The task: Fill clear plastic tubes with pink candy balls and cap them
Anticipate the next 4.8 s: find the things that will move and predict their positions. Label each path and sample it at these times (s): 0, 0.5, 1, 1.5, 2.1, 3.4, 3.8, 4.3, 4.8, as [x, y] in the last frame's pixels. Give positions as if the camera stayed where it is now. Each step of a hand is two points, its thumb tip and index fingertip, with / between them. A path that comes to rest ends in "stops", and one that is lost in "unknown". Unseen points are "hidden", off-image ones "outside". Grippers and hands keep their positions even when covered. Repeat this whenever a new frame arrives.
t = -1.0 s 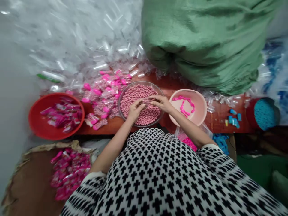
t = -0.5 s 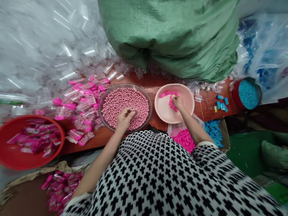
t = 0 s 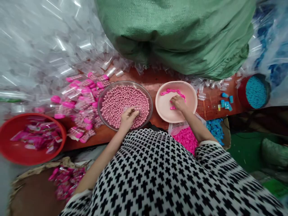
clear plastic tube: [136, 111] [140, 113] [137, 122] [129, 115] [133, 121] hidden hidden hidden hidden
pink plastic cap: [172, 103] [144, 109] [141, 118] [137, 112] [137, 116] hidden hidden hidden hidden
clear plastic tube: hidden hidden hidden hidden hidden [114, 74] [132, 96] [126, 112] [126, 112]
left hand: [139, 111]/[139, 108] [143, 115]/[144, 110] [139, 119]/[142, 115] [132, 116]/[135, 111] [133, 117]/[136, 114] [102, 107]/[104, 102] [129, 114]/[129, 114] [117, 114]/[118, 106] [126, 114]/[127, 107]
right hand: [172, 102]/[171, 102] [146, 112]/[146, 108] [141, 121]/[138, 117] [145, 116]/[143, 110] [133, 112]/[134, 114] [112, 71]/[115, 72] [133, 97]/[134, 98] [126, 115]/[127, 111] [128, 114]/[124, 109]

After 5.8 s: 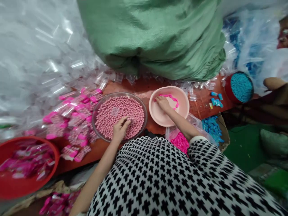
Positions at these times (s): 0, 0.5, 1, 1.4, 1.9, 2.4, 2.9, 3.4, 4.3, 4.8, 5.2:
clear plastic tube: [129, 121] [139, 117] [137, 122] [131, 127] [132, 131] [124, 125] [126, 130] [61, 127] hidden hidden hidden
pink plastic cap: [156, 100] [150, 109] [144, 118] [134, 124] [134, 127] [128, 121] [128, 125] [61, 119] hidden hidden hidden
clear plastic tube: [115, 112] [115, 112] [115, 112] [115, 112] [115, 112] [115, 112] [115, 112] [115, 112] [122, 121] [124, 120] [118, 122]
left hand: [129, 121]/[130, 118] [141, 118]/[140, 115] [136, 125]/[136, 120] [134, 127]/[136, 122] [134, 129]/[137, 125] [124, 126]/[126, 119] [125, 127]/[128, 122] [58, 125]/[57, 121] [121, 124]/[120, 125] [102, 135]/[103, 133] [115, 128]/[114, 122]
right hand: [157, 102]/[155, 101] [149, 111]/[149, 110] [143, 122]/[143, 116] [135, 127]/[133, 123] [134, 130]/[136, 128] [135, 122]/[134, 117] [124, 123]/[125, 124] [114, 112]/[111, 108] [121, 125]/[116, 118] [125, 121]/[122, 122] [115, 130]/[118, 123]

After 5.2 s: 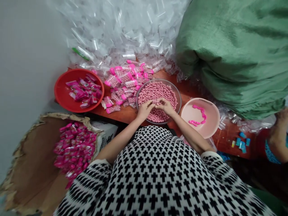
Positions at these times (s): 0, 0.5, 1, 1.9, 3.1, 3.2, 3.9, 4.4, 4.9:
clear plastic tube: [156, 103] [160, 104] [166, 110] [167, 111] [166, 110] [166, 110] [142, 86] hidden hidden
pink plastic cap: hidden hidden [195, 107] [173, 110] [170, 107] [169, 106] [145, 82] hidden hidden
clear plastic tube: hidden hidden hidden hidden hidden hidden [156, 67] [156, 64] [155, 102]
left hand: [154, 105]/[155, 101] [162, 105]/[160, 102] [172, 110]/[169, 107] [169, 112]/[171, 109] [168, 108]/[170, 107] [167, 106]/[169, 105] [141, 83]/[142, 82] [123, 76]/[118, 70] [144, 100]/[145, 96]
right hand: [155, 107]/[157, 103] [164, 108]/[162, 103] [198, 110]/[197, 106] [173, 112]/[171, 107] [172, 106]/[168, 107] [169, 103]/[167, 105] [161, 60]/[162, 64] [157, 59]/[158, 59] [156, 102]/[154, 103]

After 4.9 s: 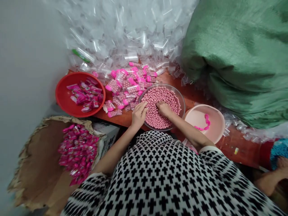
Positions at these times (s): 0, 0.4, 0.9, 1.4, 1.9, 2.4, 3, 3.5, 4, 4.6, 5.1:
clear plastic tube: [158, 107] [161, 109] [167, 116] [168, 118] [179, 120] [172, 118] [169, 120] [170, 124] [170, 116] [169, 120] [132, 77]
pink plastic cap: hidden hidden [203, 133] [197, 129] [195, 122] [180, 128] [178, 126] [176, 127] [181, 120] [180, 122] [146, 70]
left hand: [147, 108]/[148, 103] [159, 111]/[159, 106] [169, 119]/[166, 114] [175, 119]/[171, 116] [182, 124]/[180, 119] [173, 120]/[173, 116] [172, 121]/[174, 118] [172, 124]/[173, 123] [173, 117]/[174, 113] [172, 119]/[174, 117] [137, 79]/[133, 74]
right hand: [159, 107]/[157, 108] [160, 114]/[161, 107] [172, 119]/[171, 115] [195, 130]/[194, 128] [187, 121]/[190, 118] [178, 118]/[177, 114] [174, 123]/[176, 119] [172, 128]/[175, 126] [189, 119]/[183, 110] [174, 116]/[172, 118] [183, 89]/[180, 88]

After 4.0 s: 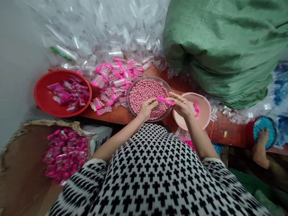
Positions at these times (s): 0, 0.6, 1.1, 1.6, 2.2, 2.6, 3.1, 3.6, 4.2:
clear plastic tube: [157, 103] [158, 107] [117, 68] hidden hidden hidden hidden hidden hidden
pink plastic cap: [164, 100] [164, 103] [126, 55] hidden hidden hidden hidden hidden hidden
clear plastic tube: hidden hidden hidden hidden [160, 81] [147, 103] [154, 101] [158, 104] [156, 104]
left hand: [159, 102]/[161, 100] [159, 105]/[161, 104] [121, 69]/[116, 66] [139, 85]/[140, 77] [148, 98]/[149, 94] [142, 104]/[142, 99] [153, 104]/[153, 98] [158, 107]/[157, 103] [159, 104]/[156, 101]
right hand: [173, 101]/[169, 95] [161, 103]/[160, 105] [169, 80]/[166, 80] unknown

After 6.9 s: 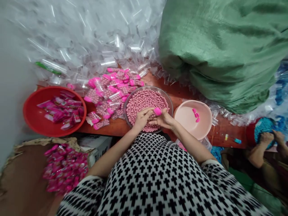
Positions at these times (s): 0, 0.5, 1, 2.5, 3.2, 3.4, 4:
clear plastic tube: [154, 116] [153, 116] [100, 89] hidden hidden hidden hidden
pink plastic cap: [158, 112] [162, 111] [102, 82] hidden hidden hidden hidden
clear plastic tube: hidden hidden hidden [145, 114] [156, 119] [154, 117] [159, 118]
left hand: [152, 112]/[154, 111] [154, 112]/[155, 111] [106, 90]/[104, 86] [143, 117]/[142, 110] [155, 119]/[153, 115] [157, 119]/[153, 114] [162, 119]/[159, 115]
right hand: [157, 106]/[151, 114] [155, 107]/[152, 111] [172, 99]/[171, 98] [146, 118]/[147, 114] [158, 122]/[155, 119] [184, 117]/[182, 113] [199, 120]/[197, 118]

